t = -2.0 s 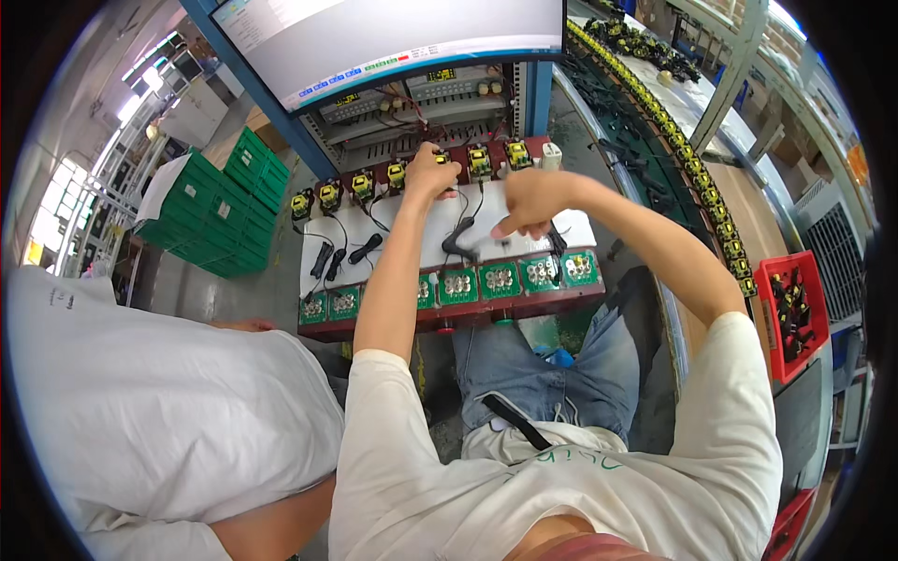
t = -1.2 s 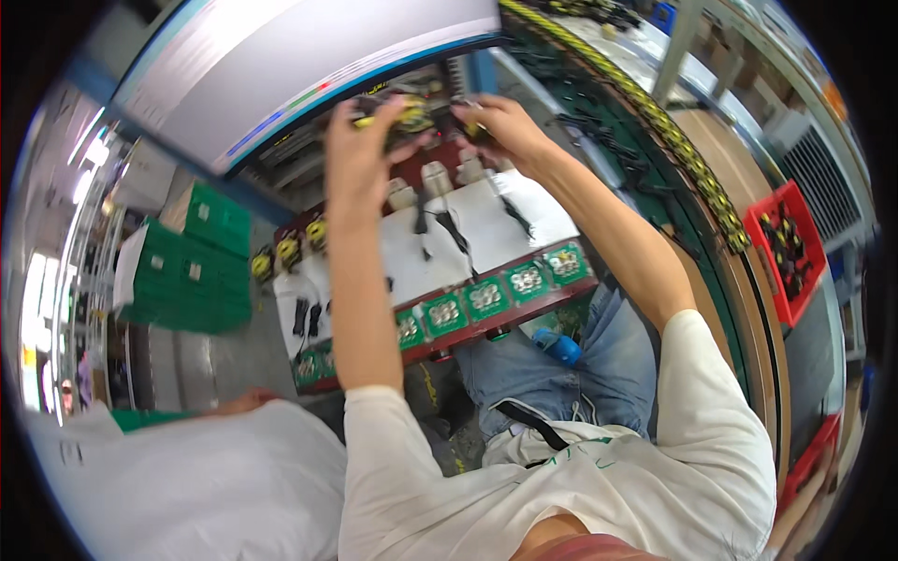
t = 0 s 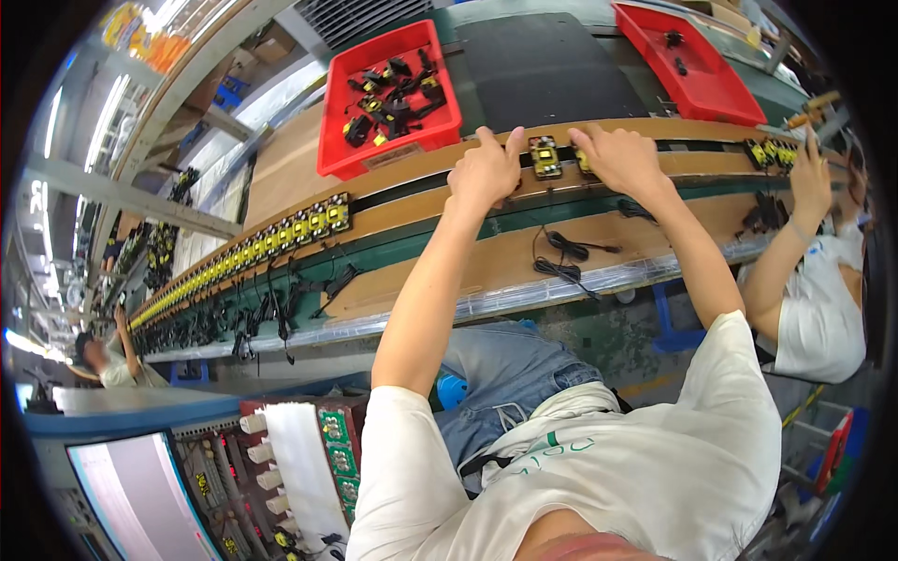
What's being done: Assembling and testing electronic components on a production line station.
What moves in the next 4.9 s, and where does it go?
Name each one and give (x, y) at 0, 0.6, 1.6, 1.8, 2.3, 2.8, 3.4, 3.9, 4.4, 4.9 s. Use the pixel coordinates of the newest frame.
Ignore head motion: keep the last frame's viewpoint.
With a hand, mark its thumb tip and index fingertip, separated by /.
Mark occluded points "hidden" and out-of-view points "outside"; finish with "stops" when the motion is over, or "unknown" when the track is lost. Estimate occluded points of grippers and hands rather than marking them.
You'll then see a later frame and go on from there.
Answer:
yellow circuit board with black cable: (501, 171) hidden (662, 146) (662, 146) (662, 146) (662, 146) (662, 146) (662, 146) hidden hidden
yellow circuit board with black cable: (544, 157) (593, 150) (680, 145) (680, 145) (680, 145) (680, 145) (680, 145) hidden hidden hidden
yellow circuit board with black cable: (584, 158) hidden (707, 144) (707, 144) (707, 144) (707, 144) hidden hidden hidden hidden
yellow circuit board with black cable: (286, 233) (281, 234) (460, 171) (426, 184) (426, 184) (426, 184) (426, 184) (467, 164) (455, 194) (437, 243)
yellow circuit board with black cable: (302, 226) (302, 226) (500, 167) (490, 167) (490, 167) (490, 167) (490, 167) (500, 164) (498, 176) (496, 198)
yellow circuit board with black cable: (320, 219) (320, 219) (529, 162) (533, 158) (533, 159) (511, 162) (511, 162) (531, 159) (550, 143) (573, 124)
yellow circuit board with black cable: (338, 213) (338, 213) (553, 152) (555, 149) (556, 150) (540, 158) (540, 158) (554, 145) (482, 211) (384, 306)
yellow circuit board with black cable: (272, 240) (262, 247) (304, 222) stops
left hand: (514, 148)/(488, 157) (285, 237)/(279, 231) (482, 167)/(462, 157) (420, 237)/(389, 225) (373, 248)/(373, 236) (388, 249)/(384, 236) (317, 263)/(317, 253) (493, 162)/(464, 153) (548, 149)/(516, 148) (521, 164)/(492, 152)
right hand: (580, 152)/(594, 145) (590, 151)/(585, 125) (540, 148)/(554, 130) (532, 151)/(555, 135) (531, 151)/(555, 135) (473, 219)/(456, 199) (456, 244)/(449, 236) (544, 141)/(564, 130) (548, 135)/(555, 119) (584, 95)/(575, 82)

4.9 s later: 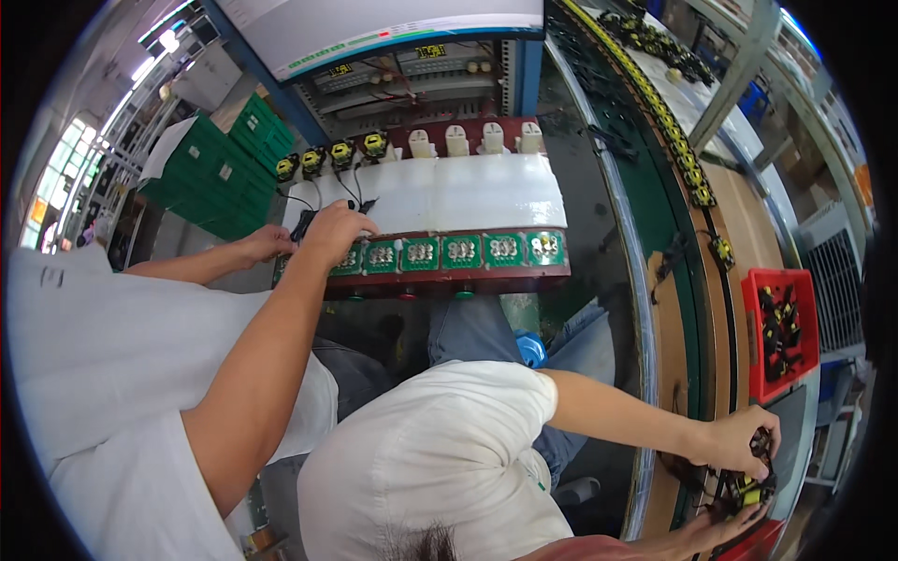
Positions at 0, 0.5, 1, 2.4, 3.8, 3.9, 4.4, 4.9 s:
yellow circuit board with black cable: (759, 446) (463, 303) (404, 295) (432, 135) (405, 141) (408, 142) (407, 122) (415, 137)
yellow circuit board with black cable: (755, 468) (509, 311) (434, 287) (446, 128) (454, 133) stops
yellow circuit board with black cable: (744, 494) (627, 232) (498, 125) stops
yellow circuit board with black cable: (692, 360) (631, 252) (517, 131) (534, 136) stops
left hand: (755, 475)/(764, 456) (521, 306)/(524, 280) (428, 285)/(441, 269) (436, 121)/(437, 118) (423, 117)/(418, 140) (426, 119)/(420, 141) (416, 111)/(395, 116) (538, 244)/(527, 241)
right hand: (757, 503)/(761, 494) (645, 224)/(632, 206) (505, 112)/(520, 119) (506, 123)/(524, 147) (575, 192)/(580, 180) (575, 192)/(579, 176) (558, 213)/(553, 205) (578, 252)/(583, 251)

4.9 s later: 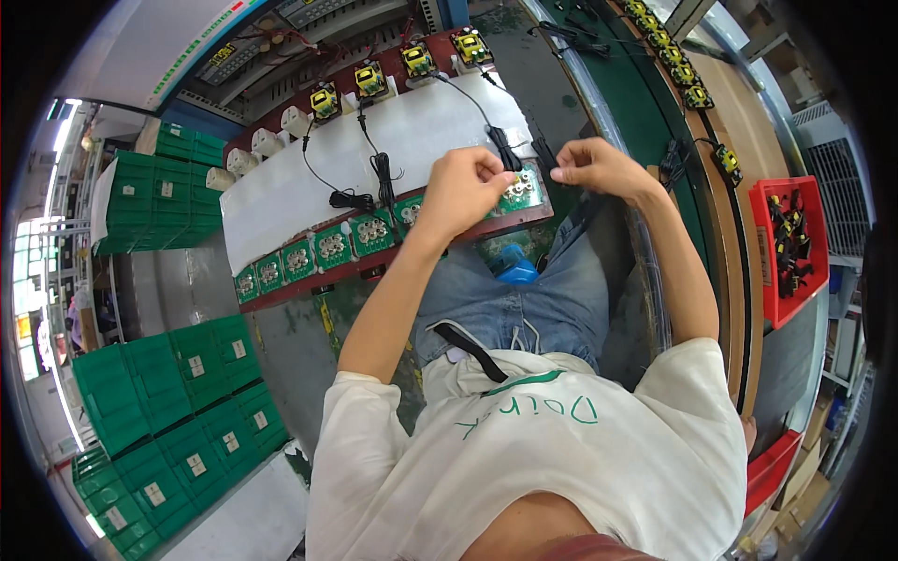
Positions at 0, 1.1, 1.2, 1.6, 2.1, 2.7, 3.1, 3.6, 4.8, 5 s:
left hand: (511, 183)/(497, 181) (462, 178)/(458, 163) (460, 177)/(456, 162) (456, 177)/(459, 165) (462, 183)/(465, 173) (467, 181)/(472, 171) (443, 199)/(447, 185) (369, 188)/(353, 173) (362, 222)/(367, 219) (367, 219)/(368, 217)
right hand: (561, 178)/(566, 176) (526, 156)/(532, 158) (524, 157)/(530, 158) (522, 162)/(531, 163) (520, 163)/(528, 164) (523, 163)/(528, 162) (533, 160)/(538, 158) (392, 196)/(403, 184) (423, 181)/(401, 156) (414, 185)/(397, 157)

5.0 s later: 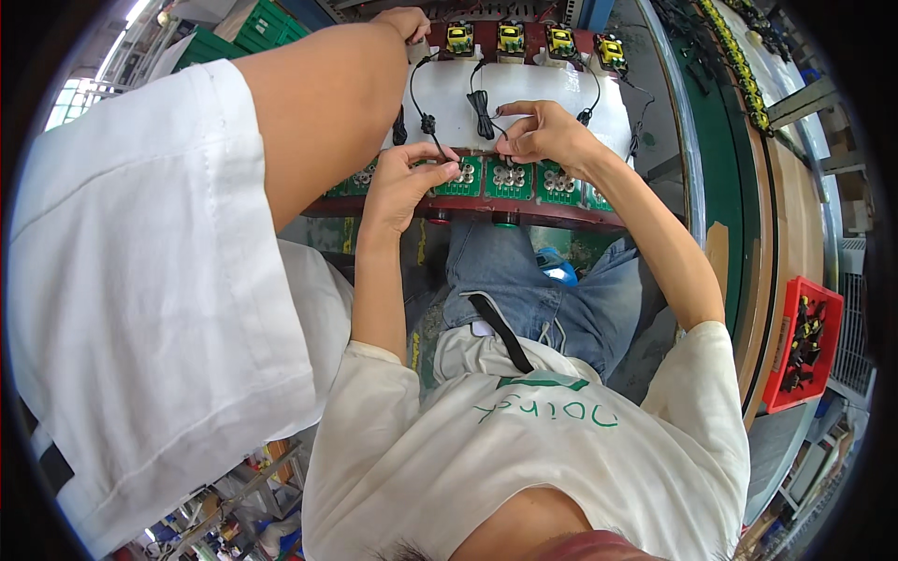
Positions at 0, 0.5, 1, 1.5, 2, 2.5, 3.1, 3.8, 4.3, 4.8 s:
left hand: (457, 161)/(456, 161) (451, 159)/(452, 155) (450, 160)/(449, 160) (432, 166)/(428, 165) (450, 281)/(452, 290) (474, 265)/(472, 275) stops
right hand: (511, 149)/(499, 119) (507, 156)/(492, 115) (503, 159)/(492, 116) (490, 162)/(495, 140) (489, 282)/(502, 272) (545, 306)/(562, 297) (567, 311)/(572, 297) stops

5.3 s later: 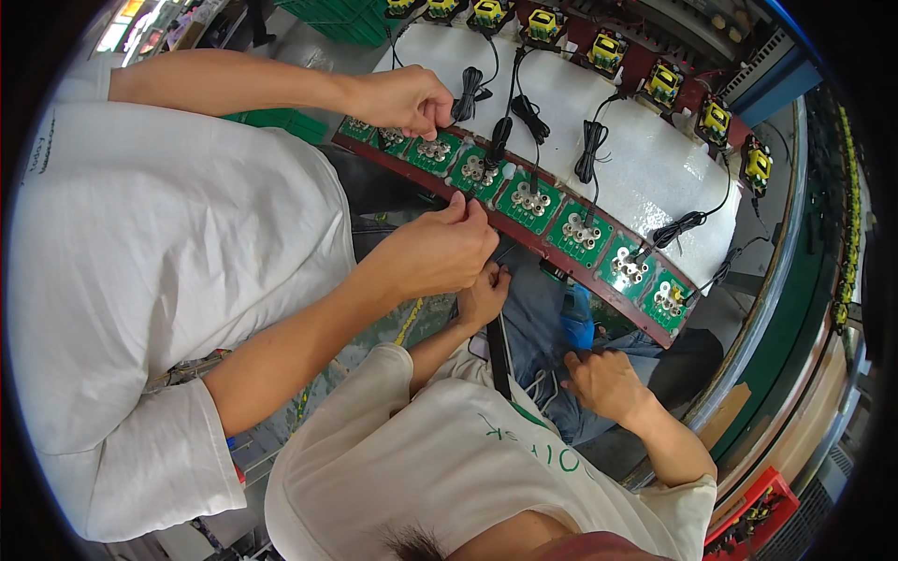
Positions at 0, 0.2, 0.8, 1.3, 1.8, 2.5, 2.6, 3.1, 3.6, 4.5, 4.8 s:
group of yellow circuit boards: hidden hidden hidden (852, 318) (841, 257) (839, 317) (832, 322) (810, 357) (830, 354) (818, 369) (818, 369)
left hand: (505, 272)/(495, 284) (504, 273)/(494, 285) (503, 271)/(493, 284) (441, 161)/(440, 160) (498, 267)/(491, 276) (507, 266)/(497, 278) (502, 268)/(492, 279) (474, 192)/(463, 198) (479, 238)/(470, 248) (504, 270)/(495, 282) (504, 270)/(494, 282)
right hand: (571, 380)/(579, 362) (571, 380)/(579, 363) (572, 378)/(579, 360) (597, 364)/(607, 357) (847, 224)/(849, 257) (834, 302)/(849, 316) (820, 304)/(841, 313) (840, 287)/(833, 295) (808, 356)/(813, 342) (731, 346)/(737, 333) (732, 349)/(736, 336)

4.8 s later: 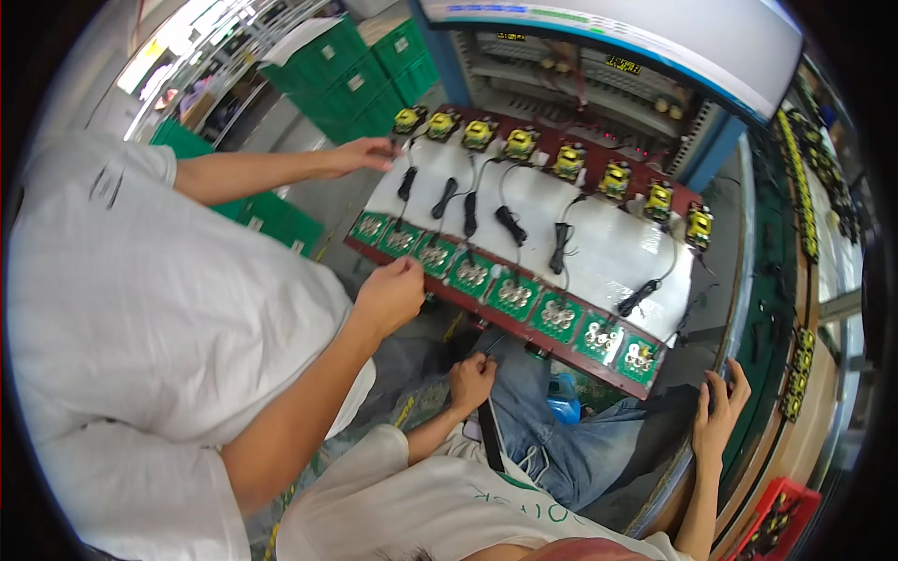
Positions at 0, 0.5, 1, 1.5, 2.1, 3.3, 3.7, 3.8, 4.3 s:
left hand: (492, 361)/(483, 373) (478, 333)/(468, 340) (500, 340)/(491, 346) (486, 345)/(479, 352) stops

